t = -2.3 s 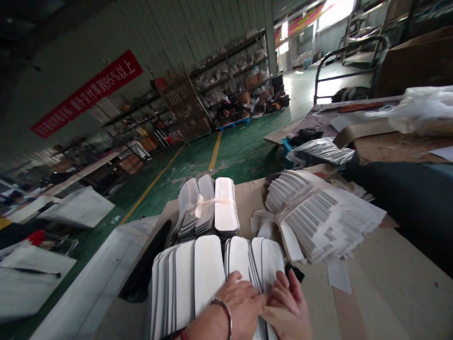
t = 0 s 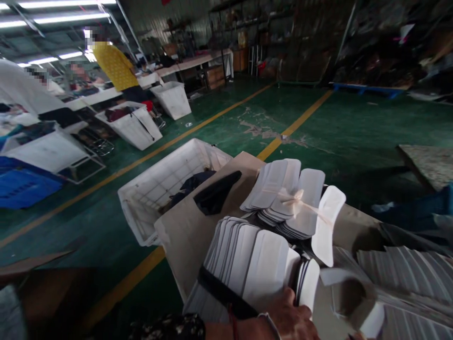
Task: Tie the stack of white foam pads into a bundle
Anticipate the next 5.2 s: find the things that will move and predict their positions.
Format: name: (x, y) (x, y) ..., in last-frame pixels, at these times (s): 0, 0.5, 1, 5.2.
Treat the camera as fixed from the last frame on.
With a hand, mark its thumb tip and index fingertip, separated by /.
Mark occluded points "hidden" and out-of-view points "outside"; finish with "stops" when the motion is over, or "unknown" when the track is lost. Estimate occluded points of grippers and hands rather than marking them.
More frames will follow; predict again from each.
stack of white foam pads: (251, 283) (244, 280) (251, 286) (260, 291)
black fabric strap with tan end: (230, 299) (224, 300) outside (248, 305)
left hand: (312, 338)/(298, 334) (304, 339)/outside outside outside

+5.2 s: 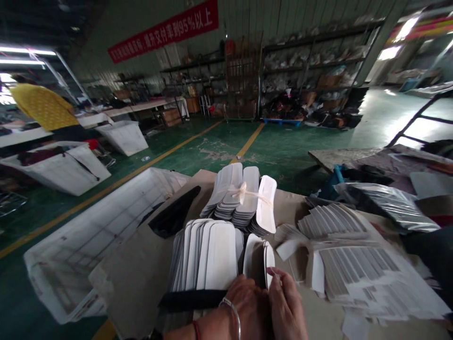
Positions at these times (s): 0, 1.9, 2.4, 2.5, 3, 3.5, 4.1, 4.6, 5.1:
stack of white foam pads: (219, 279) (217, 268) (227, 271) (230, 265) (231, 264) (238, 259) (243, 262) (241, 258) (235, 255)
black fabric strap with tan end: (209, 299) (268, 297) (284, 330) (279, 316) (279, 320) (280, 301) (280, 296) (277, 300) (277, 300)
right hand: (276, 274)/(268, 272) (264, 255)/(251, 262) (270, 250)/(255, 255) (281, 255)/(259, 258) (265, 303)/(257, 295) (299, 280)/(287, 290) (292, 330)/(277, 327) (278, 293)/(265, 288) (275, 293)/(274, 297)

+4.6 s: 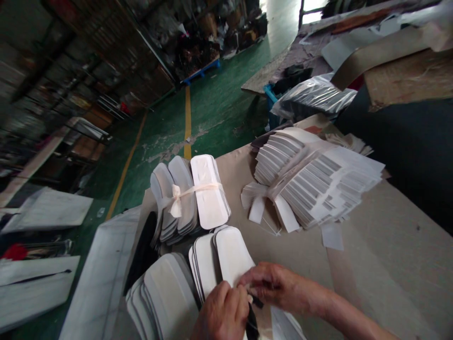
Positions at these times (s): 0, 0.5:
left hand: (244, 301)/(246, 291) (237, 290)/(242, 288)
right hand: (251, 291)/(239, 293) (245, 299)/(248, 302)

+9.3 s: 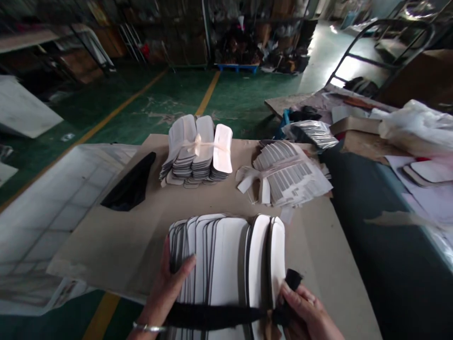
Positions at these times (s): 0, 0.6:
stack of white foam pads: (226, 288) (235, 321)
left hand: (188, 250)/(167, 236) (258, 322)/(264, 326)

